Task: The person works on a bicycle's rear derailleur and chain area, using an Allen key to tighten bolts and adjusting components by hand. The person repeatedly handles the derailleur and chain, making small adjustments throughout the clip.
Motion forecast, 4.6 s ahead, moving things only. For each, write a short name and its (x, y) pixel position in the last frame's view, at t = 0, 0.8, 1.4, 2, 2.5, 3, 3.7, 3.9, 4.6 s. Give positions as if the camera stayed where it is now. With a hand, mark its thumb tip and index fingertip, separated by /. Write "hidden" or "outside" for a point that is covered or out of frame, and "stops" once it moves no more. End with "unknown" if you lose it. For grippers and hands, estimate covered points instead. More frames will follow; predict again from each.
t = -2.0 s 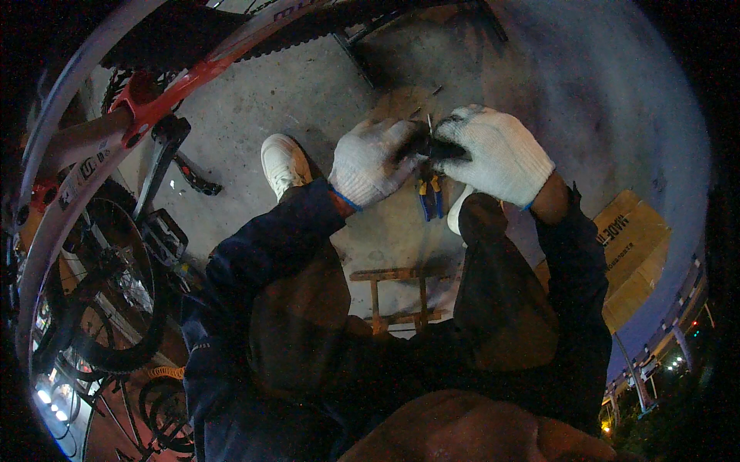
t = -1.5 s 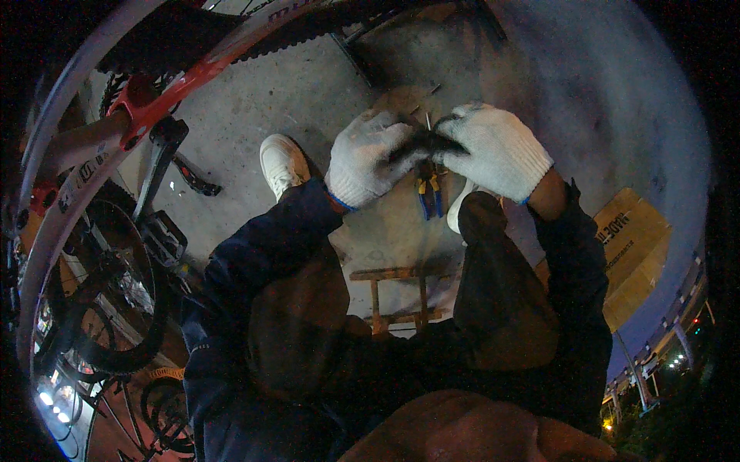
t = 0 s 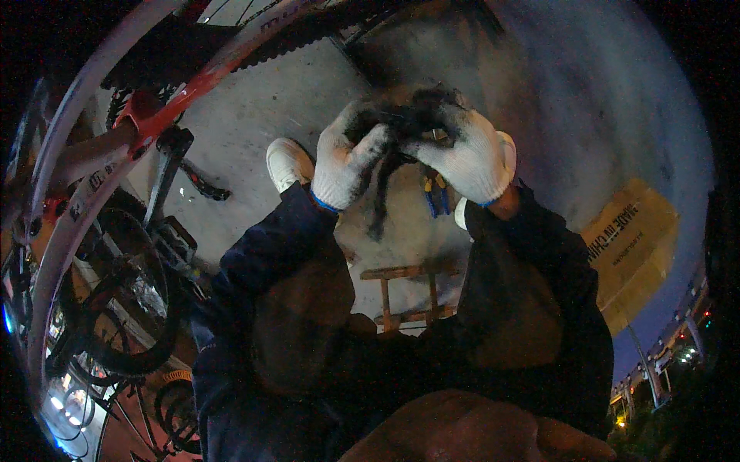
black bicycle kickstand: (387, 165) (425, 160) (422, 145) (415, 73) (414, 63) (406, 57) (403, 86) (396, 103) (382, 115)
left hand: (385, 130)/(387, 116) (341, 99)/(370, 101) (346, 91)/(355, 76) (371, 12)/outside (369, 26)/(373, 2) (376, 26)/(381, 10) (331, 77)/(375, 85) (386, 114)/(404, 110) (370, 125)/(361, 101)
right hand: (410, 139)/(408, 116) (422, 115)/(414, 97) (440, 84)/(431, 73) (424, 15)/(417, 1) (410, 15)/outside (413, 9)/outside (420, 89)/(415, 65) (423, 108)/(413, 90) (396, 141)/(379, 118)

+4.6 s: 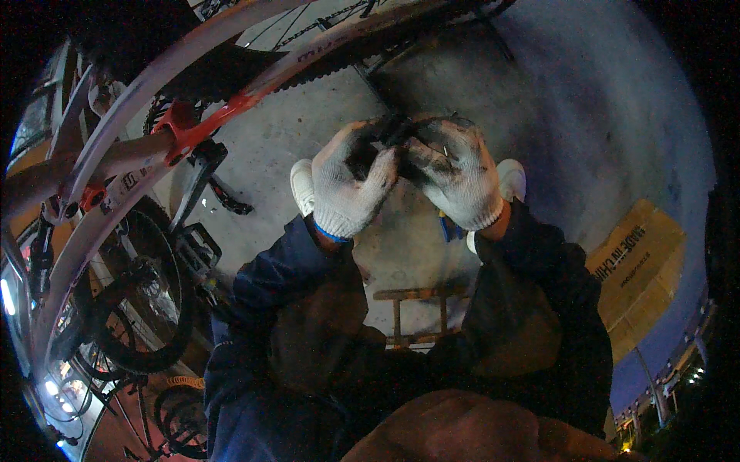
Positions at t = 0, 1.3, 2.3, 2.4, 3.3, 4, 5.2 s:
black bicycle kickstand: (402, 144) (404, 146) (403, 161) (404, 162) (410, 136) (427, 146) (436, 102)
left hand: (392, 153)/(384, 131) (390, 140)/(381, 119) (383, 133)/(372, 113) (388, 134)/(377, 115) (399, 141)/(391, 115) (397, 143)/(398, 121) (404, 45)/(405, 29)
right hand: (414, 168)/(400, 147) (416, 140)/(410, 123) (412, 147)/(407, 120) (415, 143)/(409, 119) (425, 137)/(417, 112) (439, 163)/(418, 128) (449, 58)/(465, 31)

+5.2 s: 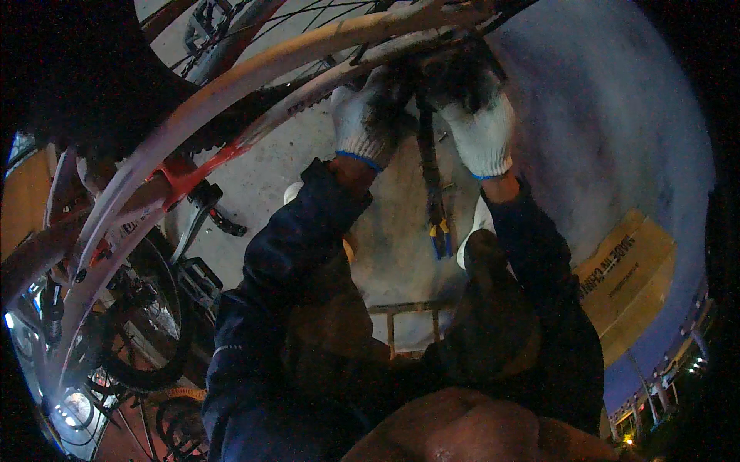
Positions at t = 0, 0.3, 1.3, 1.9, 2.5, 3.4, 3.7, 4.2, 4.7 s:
black bicycle kickstand: (425, 139) (449, 133) (383, 166) (385, 184) (404, 178) (403, 195) (401, 194) (406, 196) (409, 194)
left hand: (394, 80)/(395, 60) (346, 113)/(347, 91) (331, 158)/(332, 143) (351, 165)/(353, 147) (392, 180)/(390, 166) (392, 179)/(391, 164) (391, 183)/(388, 162) (389, 197)/(387, 173) (398, 189)/(391, 167)
right hand: (439, 92)/(456, 62) (480, 93)/(486, 75) (374, 141)/(368, 131) (401, 150)/(399, 142) (416, 161)/(412, 136) (411, 180)/(409, 153) (409, 182)/(411, 160) (421, 194)/(415, 170) (419, 186)/(422, 160)

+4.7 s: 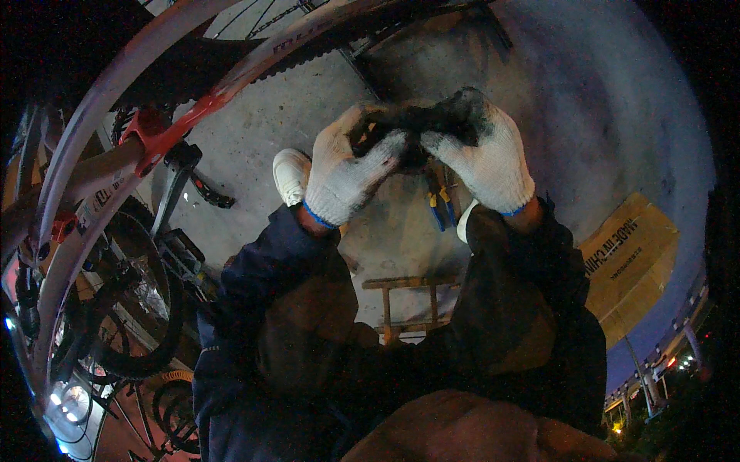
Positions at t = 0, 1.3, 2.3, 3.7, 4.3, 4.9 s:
black bicycle kickstand: (414, 150) (416, 170) (407, 112) (426, 74) (410, 80) (413, 98)
left hand: (401, 143)/(393, 121) (402, 150)/(427, 128) (402, 86)/(392, 56) (394, 42)/(396, 17) (385, 41)/(390, 19) (401, 46)/(401, 30)
right hand: (426, 141)/(428, 113) (435, 162)/(425, 127) (444, 74)/(440, 54) (458, 31)/(455, 10) (428, 18)/outside (425, 10)/outside

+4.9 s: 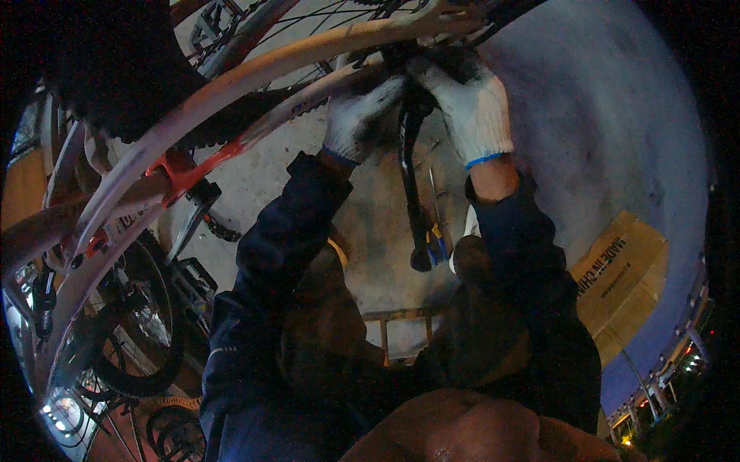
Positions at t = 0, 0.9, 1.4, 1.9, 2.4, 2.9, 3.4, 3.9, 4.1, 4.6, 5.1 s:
black bicycle kickstand: (407, 148) (411, 139) (410, 139) (408, 133) (409, 135) (410, 137) (411, 150) (408, 141) stops
silver Allen key: (435, 199) (435, 199) (435, 199) (435, 199) (435, 199) (435, 199) (435, 199) (446, 173) (450, 163) (426, 142) (424, 131)
small metal bolt: (436, 144) (436, 144) (437, 145) (434, 117) (422, 49) hidden hidden hidden hidden (429, 46) (431, 49)
left hand: (397, 99)/(396, 83) (407, 91)/(399, 70) (401, 82)/(401, 61) (412, 88)/(396, 59) (407, 85)/(405, 68) (406, 87)/(408, 69) (401, 83)/(396, 61) (404, 87)/(399, 66) (397, 83)/(403, 63) (412, 85)/(408, 66) (418, 85)/(412, 66)
right hand: (418, 69)/(421, 52) (471, 68)/(465, 60) (444, 143)/(441, 131) (462, 104)/(469, 88) (441, 68)/(446, 50) (449, 63)/(457, 45) (434, 193)/(446, 187) (433, 195)/(442, 190) (446, 170)/(453, 164) (464, 118)/(460, 116) (469, 108)/(457, 107)

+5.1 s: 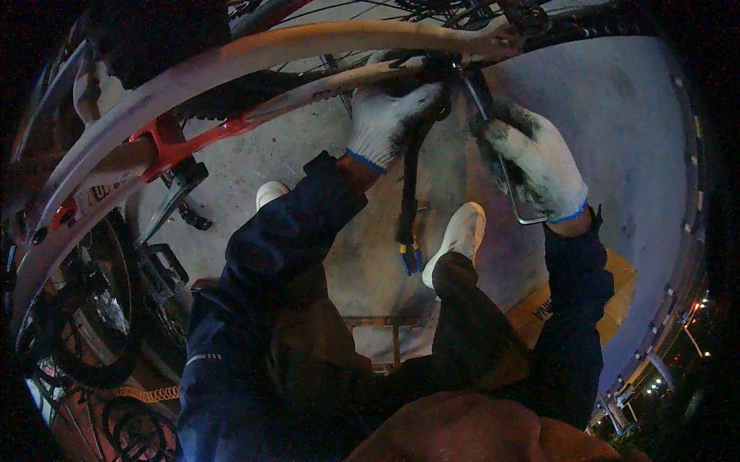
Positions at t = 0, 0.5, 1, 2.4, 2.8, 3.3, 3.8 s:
black bicycle kickstand: (412, 150) (411, 152) (411, 160) (408, 186) (411, 191) stops
silver Allen key: (496, 148) (489, 147) (488, 146) (488, 143) (490, 152) (482, 151) (480, 141)
small metal bolt: (454, 65) (458, 64) (459, 66) (465, 63) (466, 64) (470, 63) (473, 60)
left hand: (435, 96)/(431, 77) (436, 95)/(429, 71) (440, 95)/(439, 78) (448, 92)/(451, 77) (446, 101)/(450, 80) stops
right hand: (488, 129)/(471, 125) (485, 127)/(470, 127) (489, 128)/(472, 129) (489, 93)/(489, 119) (479, 83)/(474, 109) (476, 84)/(476, 101) (486, 75)/(469, 86)

